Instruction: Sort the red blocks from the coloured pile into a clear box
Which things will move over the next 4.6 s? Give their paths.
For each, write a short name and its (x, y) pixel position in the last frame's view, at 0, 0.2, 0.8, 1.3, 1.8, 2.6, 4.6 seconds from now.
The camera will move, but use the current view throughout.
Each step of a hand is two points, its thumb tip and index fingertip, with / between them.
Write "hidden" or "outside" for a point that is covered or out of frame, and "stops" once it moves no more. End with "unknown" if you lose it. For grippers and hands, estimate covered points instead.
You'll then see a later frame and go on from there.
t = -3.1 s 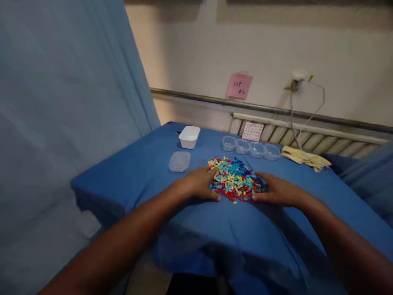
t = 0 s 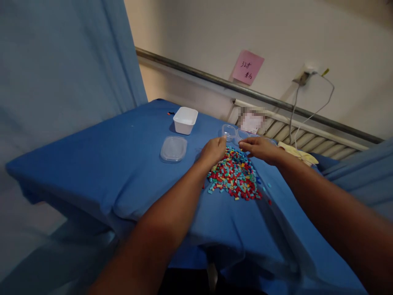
right hand: (236, 146)/(236, 148) (228, 145)/(228, 149) (221, 155)/(217, 156) (215, 189)/(212, 176) (238, 169)/(230, 167) (229, 165)/(221, 155) (244, 172)/(238, 159)

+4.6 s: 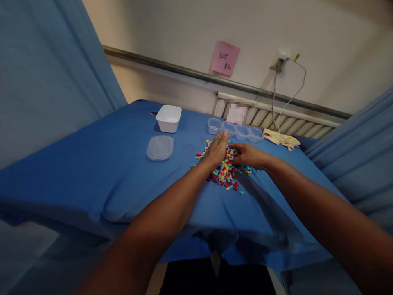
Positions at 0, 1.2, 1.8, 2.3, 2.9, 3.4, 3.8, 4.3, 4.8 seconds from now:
right hand: (232, 162)/(225, 151) (219, 163)/(211, 156) (211, 148)/(209, 145) (232, 180)/(225, 168) (240, 184)/(236, 162) (226, 160)/(220, 148) (240, 159)/(228, 148) (257, 188)/(247, 173) (226, 169)/(220, 165)

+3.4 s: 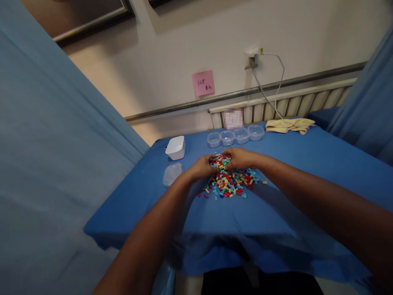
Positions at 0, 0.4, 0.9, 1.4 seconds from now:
left hand: (219, 171)/(220, 161) (211, 174)/(218, 168) (211, 201)/(212, 188) (218, 181)/(219, 179)
right hand: (227, 168)/(220, 159) (237, 165)/(225, 157) (266, 188)/(255, 174) (229, 177)/(223, 174)

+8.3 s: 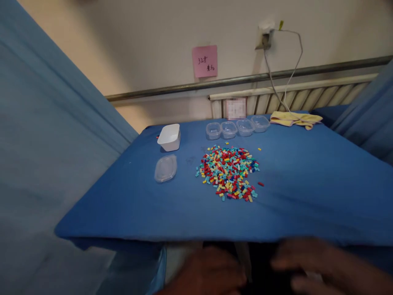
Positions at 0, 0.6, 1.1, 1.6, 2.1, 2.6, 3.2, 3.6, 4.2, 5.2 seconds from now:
pile of small coloured blocks: (228, 171) (236, 169) (226, 167) (229, 171) (222, 174) (222, 176) (224, 180) (223, 178) (221, 175) (224, 175)
left hand: outside/(243, 280) (232, 169)/(230, 158) (224, 171)/(225, 161) (246, 182)/(241, 166) (201, 152)/(208, 157) (191, 145)/(203, 143) (193, 146)/(203, 149) (210, 150)/(221, 153) (203, 149)/(213, 151) (205, 149)/(215, 152)
right hand: (289, 253)/(269, 236) (251, 152)/(245, 153) (232, 173)/(224, 170) (259, 193)/(248, 174) (223, 165)/(215, 157) (215, 152)/(218, 157) (203, 155)/(204, 158) (233, 160)/(228, 160) (223, 172)/(216, 163) (243, 197)/(237, 182)

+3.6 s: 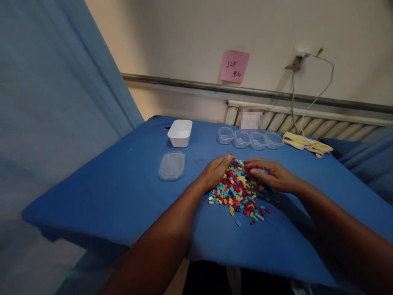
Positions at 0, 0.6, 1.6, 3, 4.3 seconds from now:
pile of small coloured blocks: (237, 188) (235, 183) (237, 184) (230, 181) (233, 181)
left hand: (230, 154)/(236, 159) (221, 152)/(227, 156) (223, 152)/(229, 157) (226, 152)/(232, 156) (220, 147)/(227, 153)
right hand: (251, 171)/(243, 168) (243, 182)/(233, 169) (253, 212)/(249, 194) (241, 173)/(234, 162) (273, 142)/(273, 134)

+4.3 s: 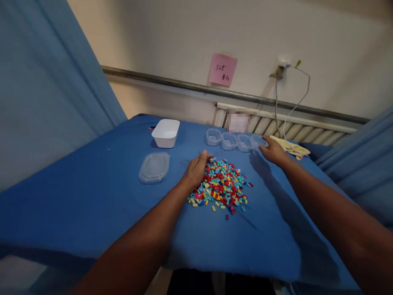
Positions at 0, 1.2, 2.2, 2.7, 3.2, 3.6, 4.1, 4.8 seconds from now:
pile of small coloured blocks: (219, 184) (226, 182) (229, 181) (230, 181) (225, 185) (221, 188) (218, 186) (227, 176)
clear plastic box: (259, 143) (265, 168) stops
left hand: (206, 150)/(214, 157) (221, 180)/(213, 163) (223, 172)/(216, 159) (229, 189)/(228, 177) (238, 186)/(231, 172) (240, 201)/(232, 179) (232, 198)/(229, 179) (219, 153)/(213, 186)
right hand: (259, 145)/(259, 139) (235, 182)/(229, 167) (247, 180)/(236, 173) (247, 179)/(236, 175) (245, 183)/(235, 179) (238, 194)/(230, 189) (231, 189)/(227, 193) (246, 157)/(247, 186)

